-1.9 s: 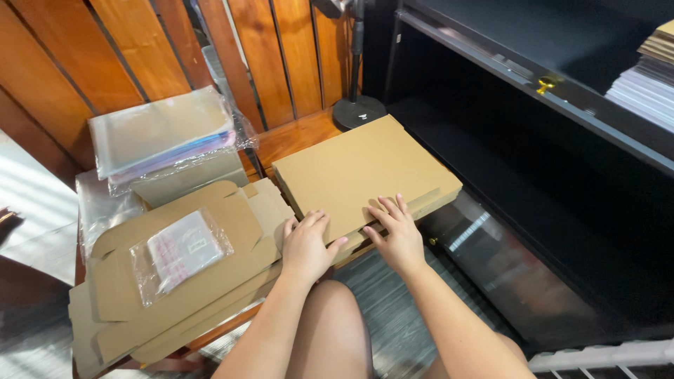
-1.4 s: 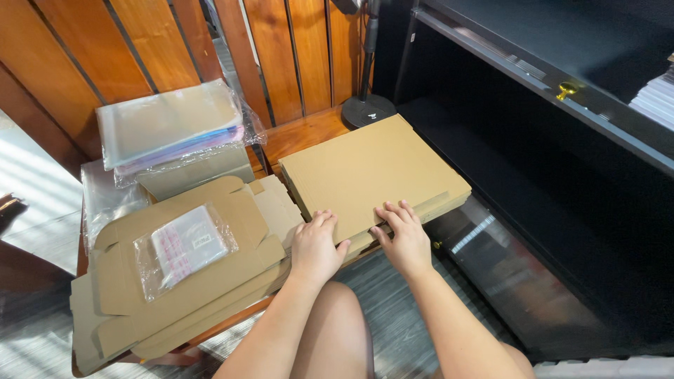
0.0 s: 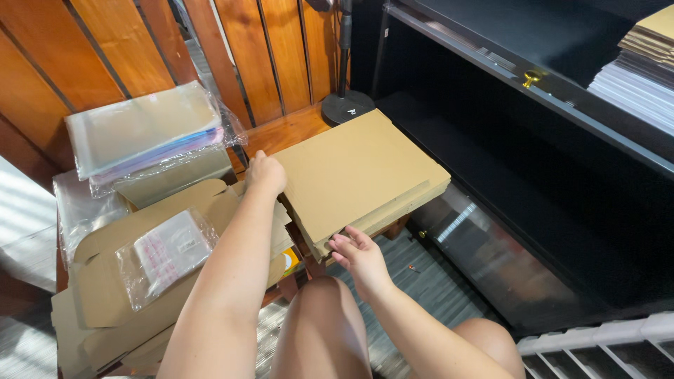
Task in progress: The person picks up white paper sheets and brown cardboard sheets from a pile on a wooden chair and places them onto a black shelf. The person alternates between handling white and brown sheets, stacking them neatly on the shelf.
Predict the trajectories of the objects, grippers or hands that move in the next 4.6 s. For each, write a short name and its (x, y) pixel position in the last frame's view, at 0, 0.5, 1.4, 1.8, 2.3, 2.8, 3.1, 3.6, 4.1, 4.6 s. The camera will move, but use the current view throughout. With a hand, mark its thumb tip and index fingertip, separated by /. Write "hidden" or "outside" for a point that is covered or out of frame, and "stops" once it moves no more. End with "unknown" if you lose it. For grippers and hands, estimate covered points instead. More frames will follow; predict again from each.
brown cardboard sheet: (348, 177) (353, 177) (361, 172) (356, 176) (354, 177) (369, 147) (416, 91) outside outside outside
left hand: (268, 159)/(265, 160) (273, 179)/(278, 174) (324, 216)/(305, 202) (333, 228)/(299, 203) (331, 232)/(299, 207) (338, 206)/(304, 185) (373, 158)/(333, 131) (527, 39)/(485, 13) outside outside
right hand: (337, 241)/(349, 229) (351, 240)/(370, 228) (416, 210)/(422, 198) (402, 225)/(416, 200) (408, 220)/(417, 202) (429, 194)/(438, 172) (490, 152)/(503, 126) outside outside outside

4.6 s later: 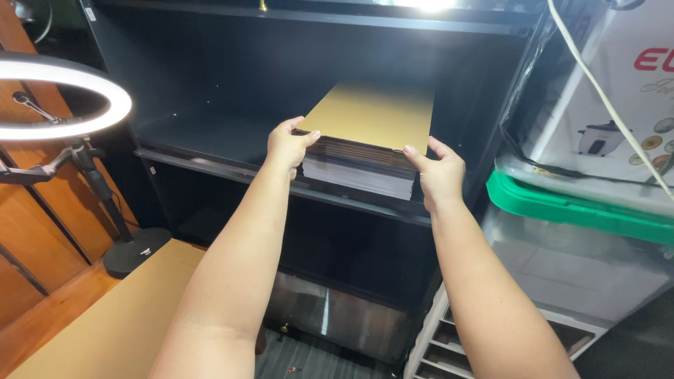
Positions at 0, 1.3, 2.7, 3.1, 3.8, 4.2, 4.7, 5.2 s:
brown cardboard sheet: (374, 112) (375, 121) (295, 142) stops
brown cardboard sheet: (121, 316) (121, 316) (121, 316) (121, 316) (121, 316) (121, 316) (121, 316) (123, 341)
left hand: (320, 134)/(300, 119) (317, 137)/(301, 127) outside outside outside outside (75, 368)/(65, 368) outside
right hand: (403, 147)/(428, 137) (403, 149)/(425, 141) (235, 325)/(235, 318) (180, 376)/(175, 362) outside/(164, 363) outside/(165, 363) outside/(186, 354) outside/(174, 376)

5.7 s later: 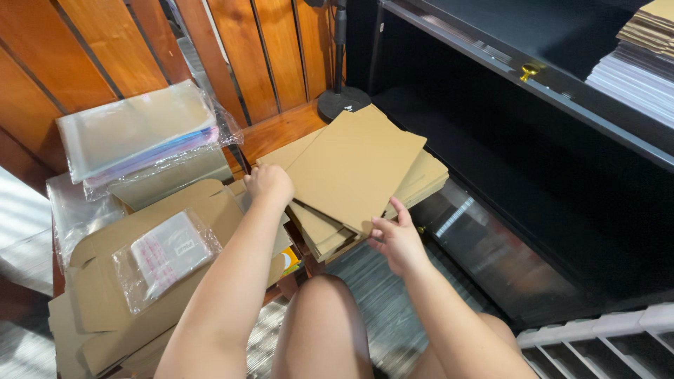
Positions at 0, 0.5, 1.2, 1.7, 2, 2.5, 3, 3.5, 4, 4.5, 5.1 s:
brown cardboard sheet: (355, 168) (356, 172) (356, 177) (361, 171) (361, 165) (419, 83) outside outside outside outside outside
left hand: (274, 180)/(278, 178) (310, 217)/(297, 212) (323, 237)/(313, 219) (332, 224)/(319, 206) (327, 210)/(307, 195) (364, 144)/(337, 127) (536, 30)/(507, 5) (666, 0)/outside (670, 12)/outside (665, 18)/outside (665, 19)/outside
right hand: (374, 220)/(393, 202) (406, 215)/(412, 199) (411, 216)/(419, 202) (420, 214)/(430, 202) (420, 201)/(428, 186) (500, 143)/(520, 116) outside outside outside outside outside

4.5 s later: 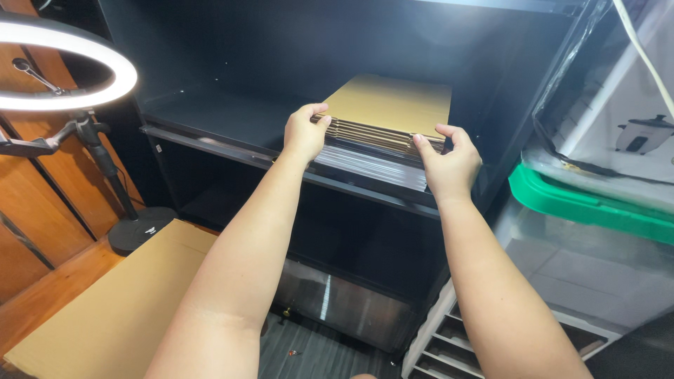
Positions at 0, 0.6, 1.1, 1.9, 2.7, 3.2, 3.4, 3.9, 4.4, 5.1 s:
brown cardboard sheet: (126, 300) (126, 300) (126, 300) (126, 300) (126, 300) (126, 300) (126, 300) (119, 332) (141, 321) (149, 313)
left hand: (328, 119)/(327, 108) (328, 120)/(326, 108) (308, 128)/(294, 110) outside/(120, 377) outside (131, 374)/(115, 373) (98, 337)/(83, 327) (79, 337)/(52, 332) (138, 348)/(96, 347) outside/(119, 368)
right hand: (418, 137)/(438, 126) (418, 140)/(437, 130) (429, 143)/(452, 131) (221, 330)/(220, 318) outside/(172, 352) outside/(175, 352) outside/(177, 354) outside/(182, 360) (217, 354)/(237, 318) (246, 324)/(254, 299)

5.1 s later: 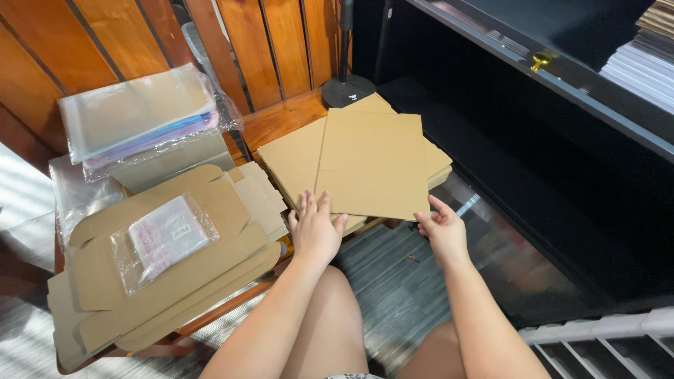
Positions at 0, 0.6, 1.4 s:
brown cardboard sheet: (373, 163) (374, 161) (389, 115)
left hand: (344, 215)/(326, 194) (346, 215)/(327, 194) (342, 180)/(304, 163)
right hand: (416, 213)/(429, 197) (414, 221)/(429, 200) (435, 176)/(451, 161)

